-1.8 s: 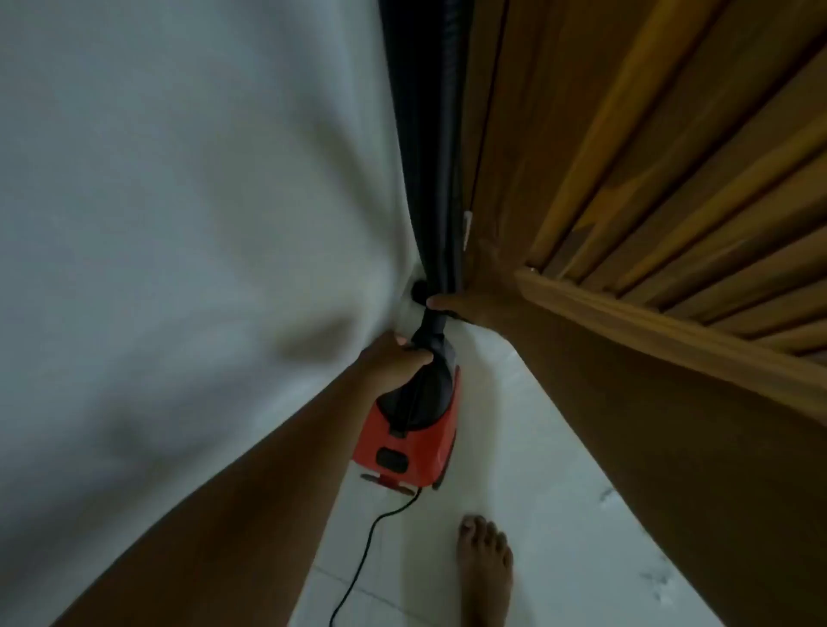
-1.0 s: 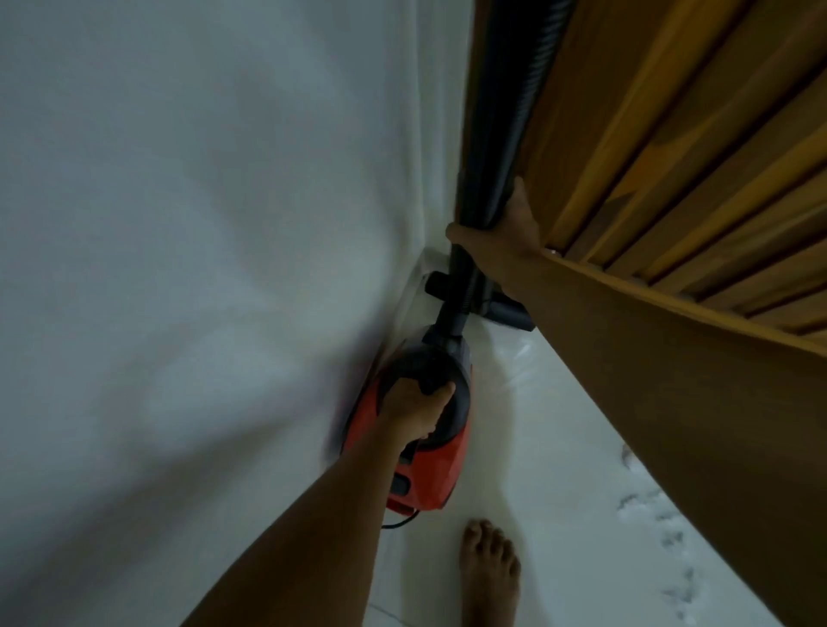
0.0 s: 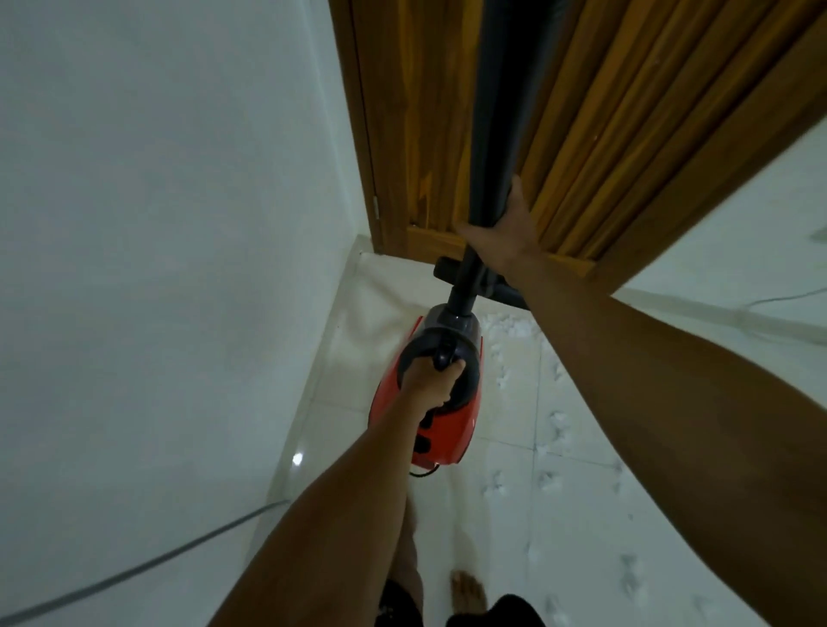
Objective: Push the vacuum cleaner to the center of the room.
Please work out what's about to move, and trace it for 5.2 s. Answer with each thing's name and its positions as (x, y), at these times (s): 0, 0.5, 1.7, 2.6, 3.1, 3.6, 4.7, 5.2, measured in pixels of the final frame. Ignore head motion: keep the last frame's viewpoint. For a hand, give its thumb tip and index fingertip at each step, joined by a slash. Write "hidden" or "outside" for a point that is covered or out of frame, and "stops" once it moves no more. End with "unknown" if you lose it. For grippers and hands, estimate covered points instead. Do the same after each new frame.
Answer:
red and black vacuum cleaner body: (430, 388) (496, 600) outside outside outside outside outside outside
black vacuum wand with hose and floor nozzle: (495, 175) (595, 393) outside outside outside outside outside outside
left hand: (459, 363)/(452, 379) (524, 583)/(515, 598) outside outside outside outside outside outside
right hand: (454, 226)/(488, 181) (546, 441)/(585, 383) outside outside outside outside outside outside

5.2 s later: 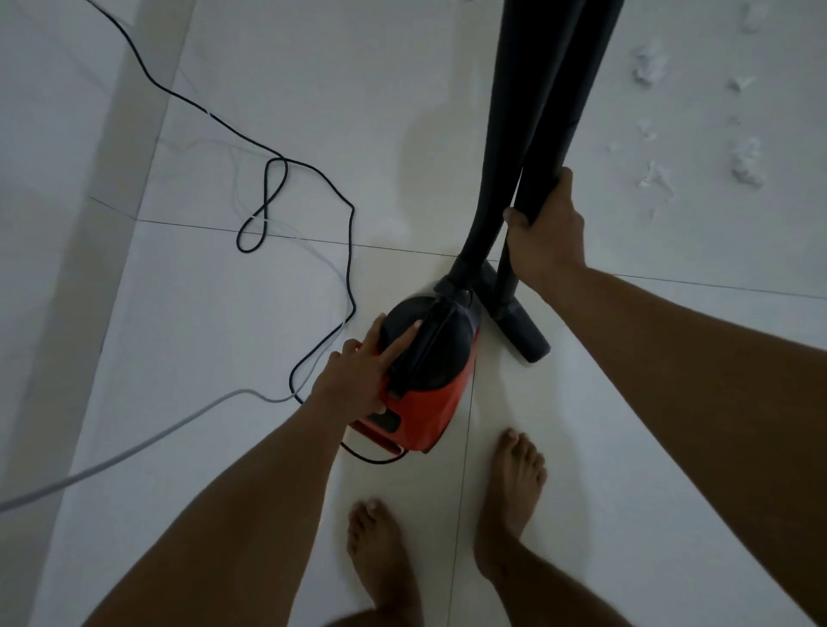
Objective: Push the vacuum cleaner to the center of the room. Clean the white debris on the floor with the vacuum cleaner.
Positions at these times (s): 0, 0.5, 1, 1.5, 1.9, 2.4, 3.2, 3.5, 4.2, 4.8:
red and black vacuum cleaner body: (420, 368) (420, 368) (425, 363) (406, 377) (296, 384) stops
black vacuum wand with hose and floor nozzle: (549, 155) (548, 148) (558, 127) (502, 106) (493, 47) outside hidden hidden hidden hidden
left hand: (388, 410)/(414, 320) (385, 400)/(408, 319) (441, 331)/(422, 343) (420, 333)/(387, 320) outside outside unknown
right hand: (517, 209)/(538, 181) (514, 206)/(535, 180) (518, 194)/(535, 171) (469, 198)/(484, 171) (458, 190)/(469, 162) unknown

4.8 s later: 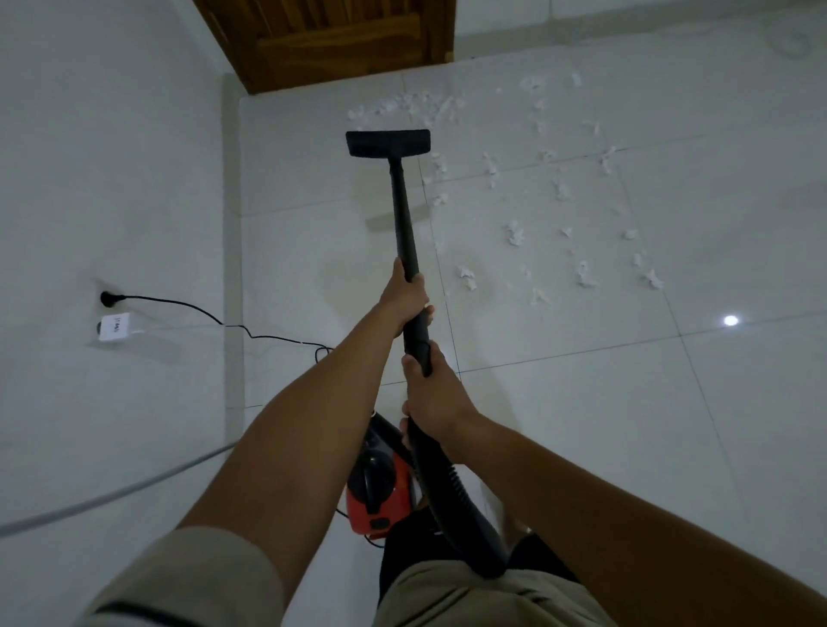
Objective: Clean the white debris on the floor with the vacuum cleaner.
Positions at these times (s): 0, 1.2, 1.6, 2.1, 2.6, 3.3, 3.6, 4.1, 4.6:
black vacuum wand with hose and floor nozzle: (413, 317) (379, 336) (382, 322) (394, 324) (394, 319) (435, 353) (436, 363) (420, 367) (425, 396)
left hand: (421, 280)/(400, 259) (393, 300)/(371, 274) (396, 290)/(379, 271) (402, 287)/(388, 268) (401, 286)/(388, 270) (433, 321)/(421, 305) (435, 338)/(425, 324) (420, 347)/(409, 335) (424, 370)/(410, 357)
right hand: (407, 355)/(408, 348) (358, 378)/(376, 349) (364, 368)/(375, 343) (375, 359)/(382, 346) (381, 354)/(386, 341) (431, 378)/(438, 359) (432, 388)/(439, 371) (419, 391)/(420, 381) (427, 423)/(433, 408)

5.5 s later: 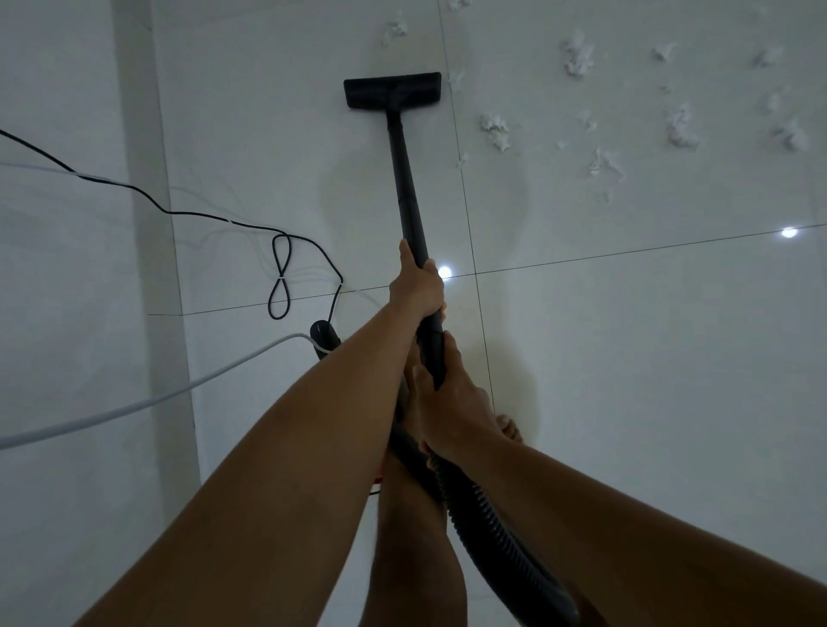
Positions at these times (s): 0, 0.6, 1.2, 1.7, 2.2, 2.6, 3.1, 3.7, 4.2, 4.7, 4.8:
black vacuum wand with hose and floor nozzle: (425, 304) (421, 299) (420, 288) (421, 261) (415, 215) (402, 154) (388, 63) (391, 13) outside outside outside
left hand: (426, 262)/(398, 239) (431, 263)/(403, 239) (425, 256)/(399, 233) (429, 237)/(402, 218) (422, 194)/(396, 177) (410, 136)/(384, 123) (397, 54)/(371, 44) outside outside outside outside
right hand: (418, 360)/(442, 323) (409, 357)/(428, 322) (408, 348)/(427, 314) (415, 320)/(439, 287) (410, 270)/(438, 239) (394, 199)/(421, 171) (385, 90)/(409, 69) (382, 34)/(407, 18) outside outside outside

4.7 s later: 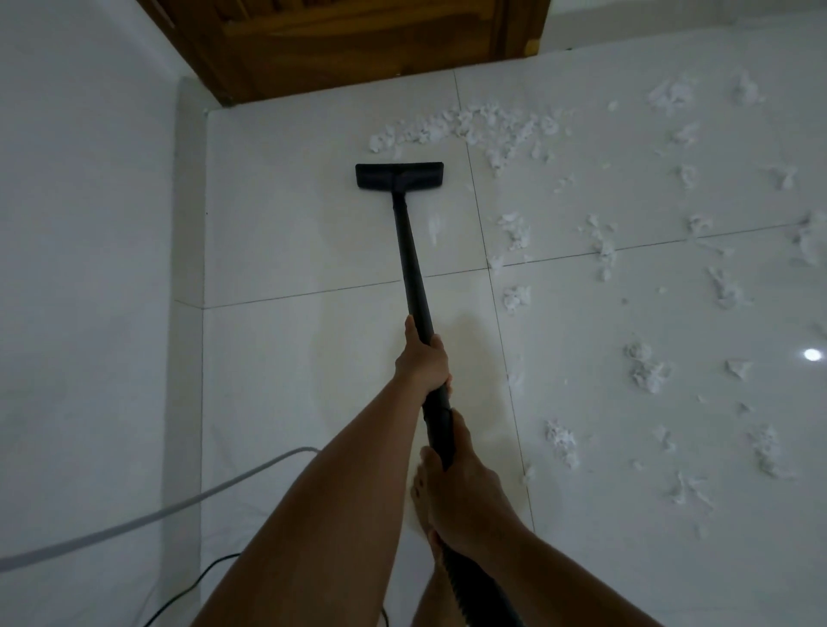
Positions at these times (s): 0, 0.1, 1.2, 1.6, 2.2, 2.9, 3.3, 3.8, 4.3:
black vacuum wand with hose and floor nozzle: (430, 365) (426, 352) (437, 360) (417, 323) (417, 314) (429, 315) (420, 276) (428, 291) (445, 316)
left hand: (435, 338)/(408, 316) (431, 325)/(404, 304) (440, 333)/(412, 312) (423, 300)/(398, 280) (424, 291)/(397, 272) (434, 293)/(407, 275) (426, 259)/(401, 243) (433, 272)/(406, 256) (448, 296)/(418, 278)
right hand: (427, 443)/(450, 400) (421, 427)/(445, 385) (438, 439)/(459, 393) (411, 388)/(433, 352) (411, 379)/(437, 340) (424, 380)/(445, 344) (415, 338)/(440, 306) (425, 355)/(449, 320) (444, 384)/(467, 345)

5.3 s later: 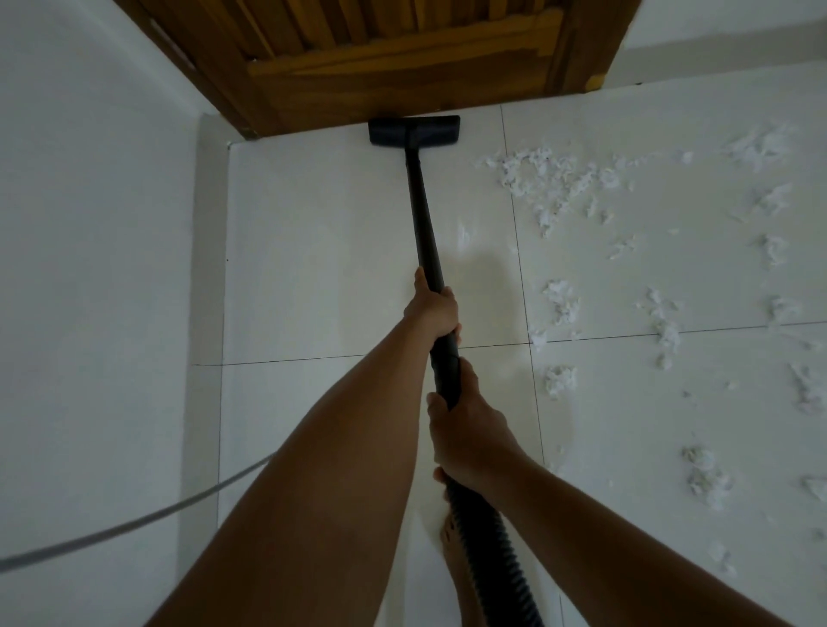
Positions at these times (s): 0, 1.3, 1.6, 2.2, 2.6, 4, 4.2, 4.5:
black vacuum wand with hose and floor nozzle: (439, 317) (409, 466) (428, 512) (411, 414) (458, 468) outside outside outside
left hand: (446, 291)/(418, 268) (415, 424)/(386, 394) (432, 472)/(397, 431) (418, 376)/(391, 348) (463, 424)/(430, 388) outside outside outside
right hand: (431, 392)/(455, 354) (420, 608)/(430, 513) outside/(454, 571) (411, 517)/(427, 455) (469, 599)/(479, 522) outside outside outside

